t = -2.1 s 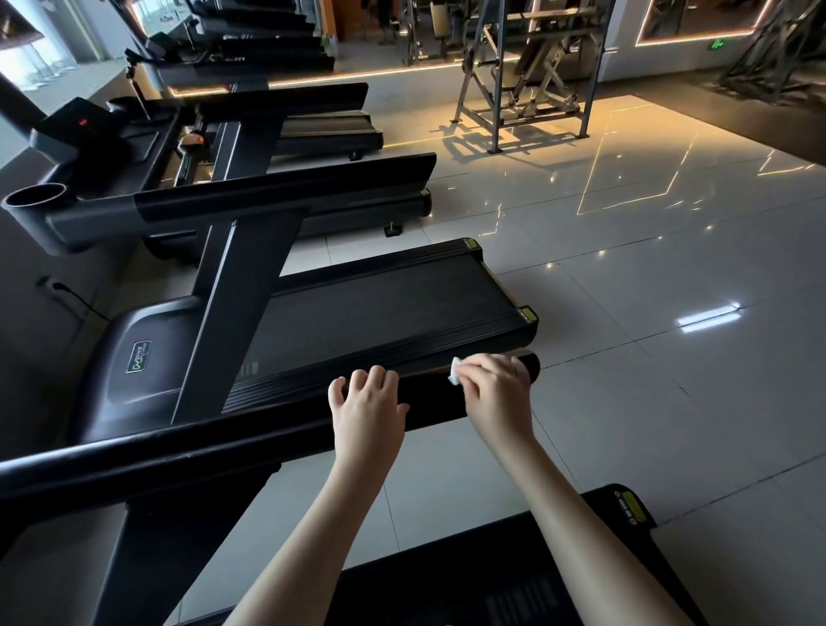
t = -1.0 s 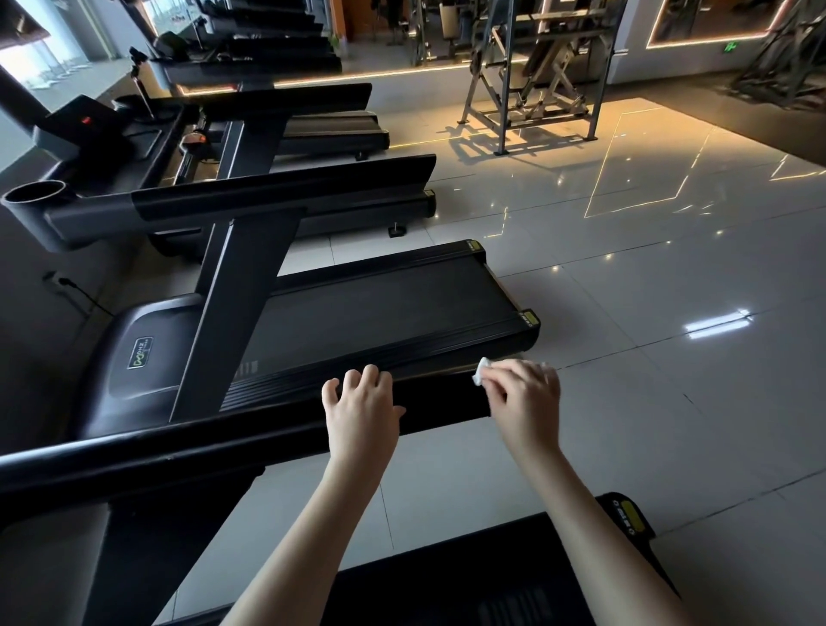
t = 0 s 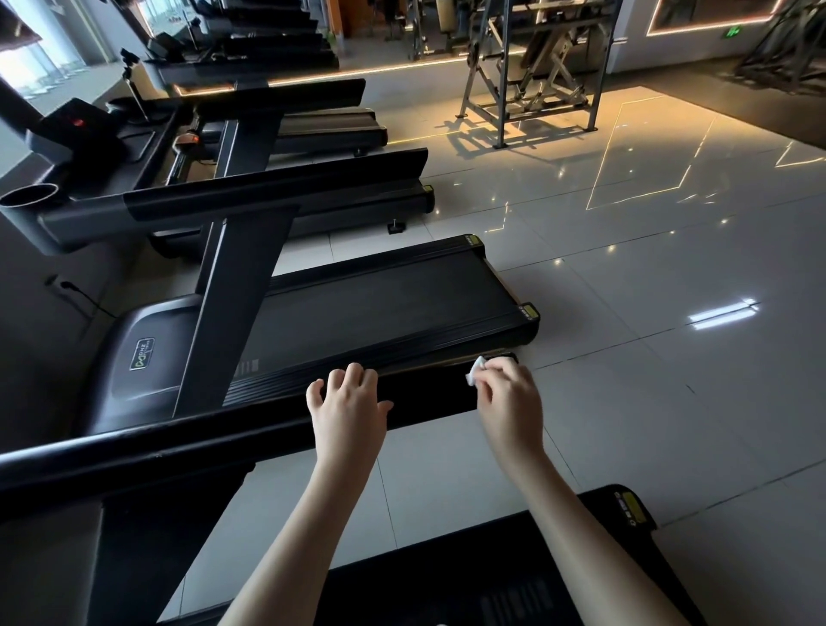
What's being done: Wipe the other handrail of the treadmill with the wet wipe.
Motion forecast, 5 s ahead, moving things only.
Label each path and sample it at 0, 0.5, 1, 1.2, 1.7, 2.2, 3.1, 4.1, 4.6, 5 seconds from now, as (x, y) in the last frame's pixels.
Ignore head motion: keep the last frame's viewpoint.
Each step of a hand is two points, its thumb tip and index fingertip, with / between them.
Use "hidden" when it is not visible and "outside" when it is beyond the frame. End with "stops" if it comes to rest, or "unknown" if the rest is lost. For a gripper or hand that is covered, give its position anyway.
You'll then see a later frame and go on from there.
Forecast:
white wet wipe: (476, 370) (500, 372) (483, 382) (493, 397) (486, 405) (460, 399) (441, 399) (411, 407) (422, 403) (379, 410)
left hand: (381, 418)/(366, 398) (362, 419)/(363, 384) (364, 408)/(357, 382) (364, 408)/(357, 382) (364, 405)/(358, 381) (366, 405)/(360, 381) (347, 417)/(354, 384) (335, 417)/(347, 384) (314, 418)/(311, 393) (314, 417)/(310, 392)
right hand: (485, 378)/(479, 386) (501, 385)/(500, 381) (480, 391)/(479, 388) (490, 400)/(491, 397) (478, 408)/(480, 404) (460, 403)/(466, 396) (444, 407)/(443, 402) (413, 414)/(409, 411) (419, 409)/(419, 407) (381, 419)/(376, 419)

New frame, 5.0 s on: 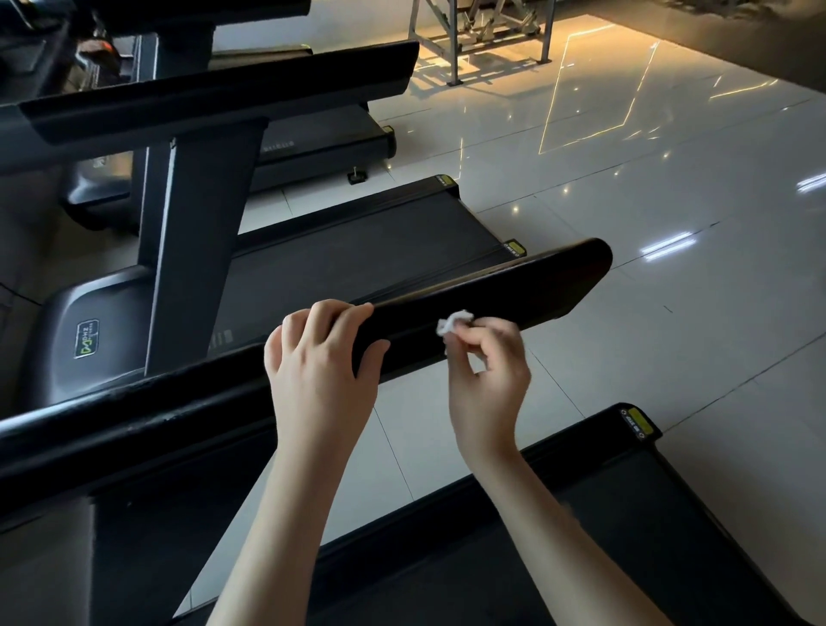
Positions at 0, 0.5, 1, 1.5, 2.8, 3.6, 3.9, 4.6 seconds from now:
white wet wipe: (454, 323) (477, 331) (424, 353) (430, 338) (363, 372) (328, 367) (324, 372) (321, 390)
left hand: (376, 339)/(363, 309) (367, 341)/(363, 306) (357, 348)/(361, 308) (296, 364)/(284, 336) (255, 388)/(274, 333) (197, 402)/(190, 360) (190, 408)/(187, 361) (163, 414)/(186, 360)
right hand: (457, 334)/(455, 333) (472, 344)/(473, 337) (424, 361)/(419, 360) (426, 346)/(424, 342) (369, 380)/(360, 379) (335, 373)/(336, 365) (331, 382)/(329, 379) (326, 397)/(316, 396)

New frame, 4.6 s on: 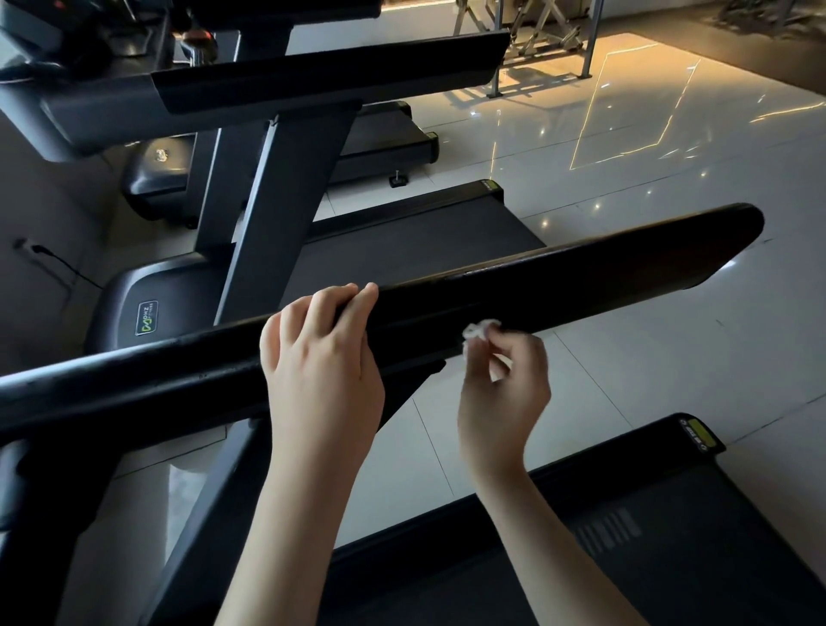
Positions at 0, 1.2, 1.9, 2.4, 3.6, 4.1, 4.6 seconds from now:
white wet wipe: (480, 330) (398, 334) (382, 361) (353, 347) (343, 353) (305, 351) (253, 363)
left hand: (348, 335)/(364, 288) (307, 334)/(290, 305) (289, 347)/(287, 305) (221, 386)/(231, 326) (171, 415)/(190, 338) (146, 436)/(160, 352) (90, 483)/(60, 398)
right hand: (479, 341)/(480, 334) (408, 340)/(404, 345) (389, 367)/(381, 371) (361, 352)/(355, 360) (346, 363)/(343, 366) (318, 350)/(313, 356) (272, 351)/(266, 358)

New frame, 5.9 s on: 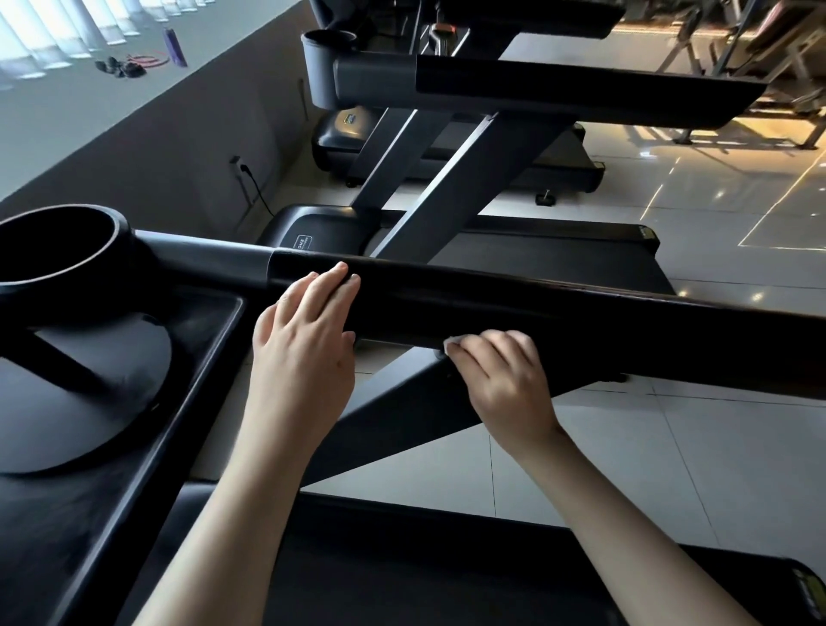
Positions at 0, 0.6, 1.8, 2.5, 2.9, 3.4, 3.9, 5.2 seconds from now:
white wet wipe: (453, 342) (452, 310) (394, 332) (378, 311) (360, 302) (266, 294) (290, 296) (379, 314)
left hand: (340, 342)/(349, 278) (342, 340)/(340, 277) (343, 325)/(241, 286) (343, 346)/(225, 324) (339, 349)/(230, 330) (341, 350)/(231, 330) (330, 341)/(233, 326) (327, 336)/(235, 324)
right hand: (466, 335)/(458, 337) (462, 303)/(451, 305) (418, 327)/(415, 338) (401, 299)/(386, 304) (393, 279)/(372, 293) (262, 275)/(282, 294) (291, 276)/(304, 296) (394, 306)/(384, 321)

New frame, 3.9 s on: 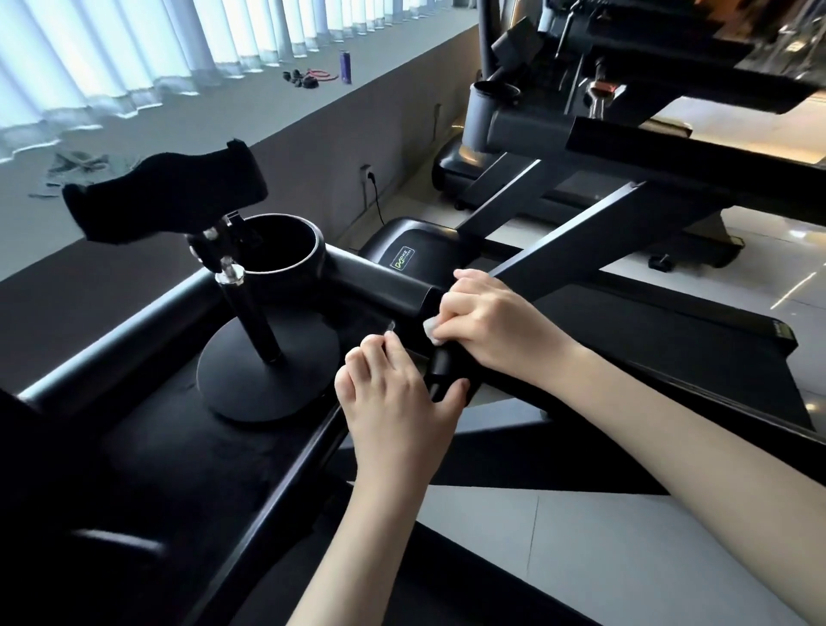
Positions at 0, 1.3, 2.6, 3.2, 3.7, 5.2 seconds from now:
white wet wipe: (434, 329) (506, 367) (545, 368) (511, 384) (574, 384) (575, 380)
left hand: (459, 379)/(382, 341) (460, 375)/(383, 340) (456, 382)/(447, 319) (461, 371)/(465, 315) (458, 371)/(463, 316) (496, 378)/(502, 319)
right hand: (441, 313)/(443, 331) (523, 363)/(508, 373) (557, 372)/(543, 378) (516, 390)/(509, 391) (574, 387)/(566, 389) (582, 390)/(576, 392)

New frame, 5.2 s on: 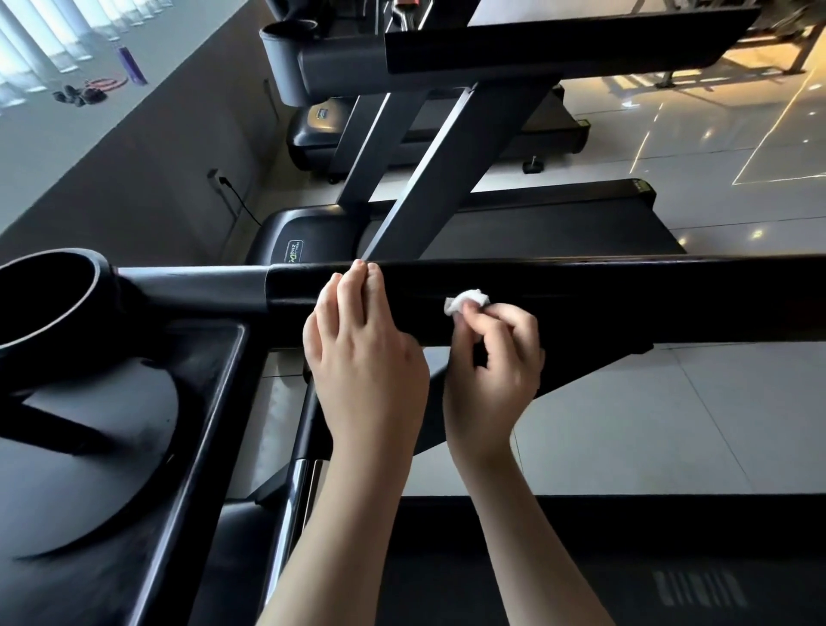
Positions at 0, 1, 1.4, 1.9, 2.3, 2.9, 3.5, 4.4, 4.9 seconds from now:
white wet wipe: (466, 302) (496, 302) (545, 307) (541, 329) (547, 308) (550, 328) (567, 316) (647, 309) (620, 328)
left hand: (385, 338)/(364, 271) (385, 338)/(361, 273) (400, 327)/(376, 268) (460, 294)/(440, 252) (461, 297)/(442, 254) (459, 298)/(442, 253) (460, 299)/(443, 254) (510, 294)/(500, 258) (511, 293)/(500, 258)
right hand: (476, 309)/(471, 314) (515, 308)/(508, 311) (558, 315)/(551, 320) (545, 338)/(544, 338) (560, 316)/(555, 316) (560, 339)/(554, 340) (578, 328)/(572, 323) (647, 324)/(643, 320) (621, 341)/(620, 336)

